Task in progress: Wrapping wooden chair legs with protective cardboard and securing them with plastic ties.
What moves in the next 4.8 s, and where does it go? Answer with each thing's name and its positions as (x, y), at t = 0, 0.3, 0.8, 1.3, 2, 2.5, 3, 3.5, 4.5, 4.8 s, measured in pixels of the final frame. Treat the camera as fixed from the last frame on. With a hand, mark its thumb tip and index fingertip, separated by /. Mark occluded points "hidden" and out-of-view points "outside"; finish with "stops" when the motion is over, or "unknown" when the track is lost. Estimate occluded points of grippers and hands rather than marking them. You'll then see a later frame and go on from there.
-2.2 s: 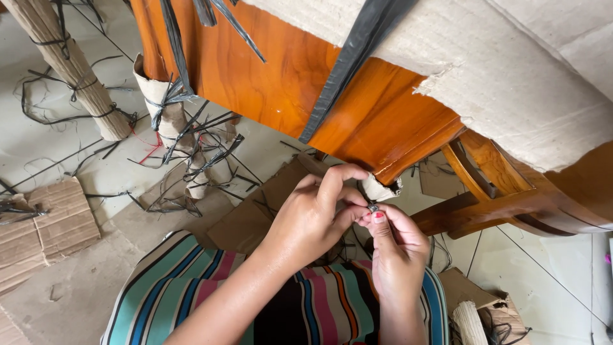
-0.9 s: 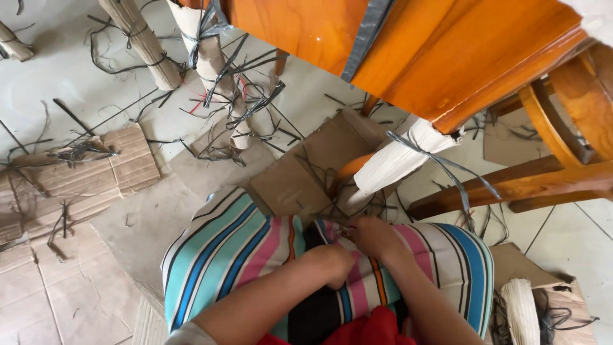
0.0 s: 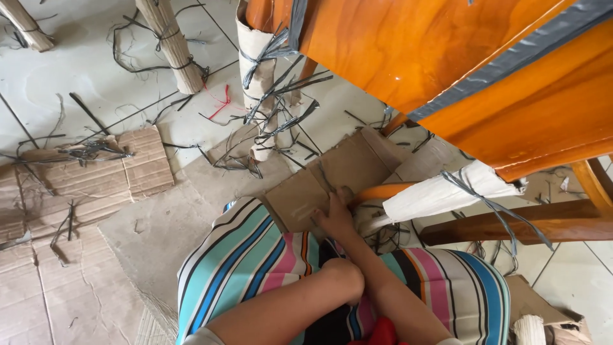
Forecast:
dark grey plastic tie: (328, 182) (322, 187) (375, 219) (378, 233) (353, 218) (394, 220) (482, 234) (460, 225) (409, 181) (407, 193)
left hand: (348, 281)/(342, 270) (347, 272)/(340, 262) (345, 251)/(367, 220) (362, 231)/(371, 227) (349, 193)/(362, 194) (385, 246)/(393, 240) (412, 215)/(405, 183) (409, 202)/(394, 171) (413, 182)/(414, 177) (399, 207)/(398, 205)
right hand: (314, 209)/(329, 192) (324, 211)/(329, 196) (377, 258)/(374, 243) (402, 236)/(404, 225) (355, 262)/(347, 248) (390, 240)/(384, 234) (464, 248)/(456, 253) (439, 204)/(441, 198) (406, 191)/(416, 174) (409, 190)/(422, 176)

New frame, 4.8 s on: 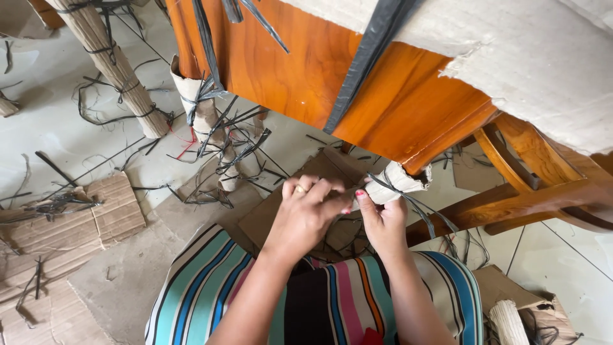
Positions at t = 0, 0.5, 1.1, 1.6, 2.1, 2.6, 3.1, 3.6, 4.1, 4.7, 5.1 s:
dark grey plastic tie: (356, 195) (386, 208) (402, 219) (391, 217) (384, 213) (379, 205) (372, 194) (370, 192) (369, 192) (372, 200) (374, 198)
left hand: (347, 207)/(346, 205) (386, 233)/(384, 229) (386, 227)/(394, 216) (384, 223)/(392, 217) (378, 206)/(382, 209) (368, 198)/(368, 194) (367, 192)/(366, 187) (365, 192)/(364, 187) (364, 195)/(361, 191) (339, 203)/(347, 211) (381, 208)/(377, 204)
right hand: (360, 193)/(370, 179) (387, 206)/(379, 196) (397, 229)/(393, 221) (395, 222)/(393, 214) (392, 218)/(390, 215) (396, 215)/(391, 213) (392, 207)/(372, 206) (386, 206)/(372, 207) (380, 210)/(370, 208) (387, 213)/(382, 223) (385, 217)/(377, 223)

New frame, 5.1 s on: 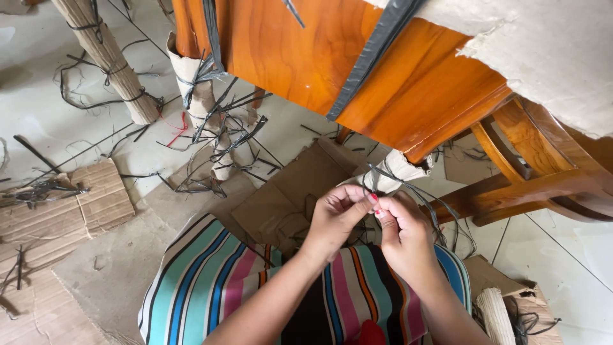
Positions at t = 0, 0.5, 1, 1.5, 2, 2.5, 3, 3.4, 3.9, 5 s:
dark grey plastic tie: (373, 187) (364, 188) (358, 203) (368, 197) (377, 196) (380, 207) (380, 205) (376, 198) (373, 197) (370, 194)
left hand: (379, 197)/(375, 193) (368, 197)/(369, 192) (335, 193)/(334, 184) (344, 188)/(345, 184) (371, 198)/(377, 203) (375, 199)/(383, 209) (374, 201)/(381, 204) (372, 192)/(377, 193) (354, 204)/(366, 196) (365, 200)/(345, 160)
right hand: (383, 206)/(375, 211) (377, 208)/(368, 209) (373, 210)/(365, 208) (400, 187)/(386, 202) (399, 200)/(390, 221) (390, 208)/(385, 227) (388, 204)/(386, 202) (386, 202)/(382, 200) (383, 204)/(376, 198) (376, 204)/(375, 199)

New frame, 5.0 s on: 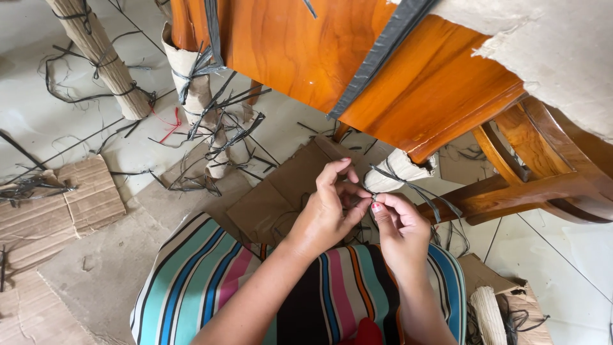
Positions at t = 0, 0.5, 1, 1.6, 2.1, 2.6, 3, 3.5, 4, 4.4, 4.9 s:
dark grey plastic tie: hidden hidden hidden hidden (359, 213) (369, 207) (373, 201) (374, 198) (375, 201) (359, 217) (358, 215)
left hand: (367, 201)/(348, 160) (348, 187)/(348, 166) (304, 172)/(305, 154) (296, 182)/(303, 166) (295, 205)/(298, 190) (300, 209)/(305, 189) (314, 207)/(312, 175) (328, 191)/(327, 153) (314, 189)/(317, 185) (355, 231)/(357, 235) (350, 220)/(361, 217)
right hand: (377, 205)/(376, 200) (392, 198)/(390, 196) (355, 233)/(354, 227) (318, 240)/(316, 232) (345, 223)/(344, 211) (368, 204)/(376, 196) (373, 198)/(386, 182) (365, 191)/(373, 172) (362, 196)/(363, 185) (357, 211)/(357, 209) (345, 227)/(344, 227)

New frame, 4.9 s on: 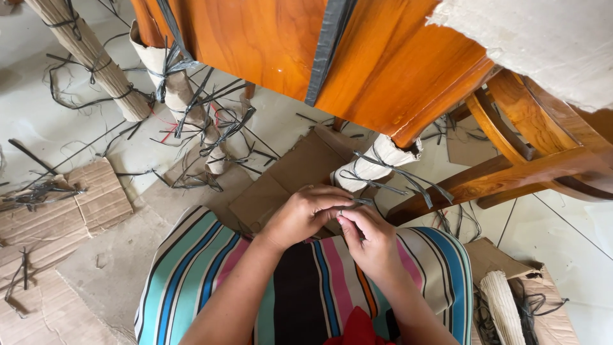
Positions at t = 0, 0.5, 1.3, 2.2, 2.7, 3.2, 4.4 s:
dark grey plastic tie: (351, 204) (339, 194) (339, 189) (336, 189) (334, 194) (337, 194) (354, 196)
left hand: (343, 209)/(354, 205) (349, 200)/(345, 198) (348, 194)/(340, 186) (339, 206)/(340, 207) (309, 177)/(319, 189) (313, 175)/(316, 184) (341, 196)/(346, 193)
right hand: (338, 216)/(338, 217) (349, 205)/(346, 204) (343, 204)/(341, 206) (345, 209)/(343, 210) (360, 202)/(355, 200) (367, 182)/(361, 186) (368, 196)/(364, 192)

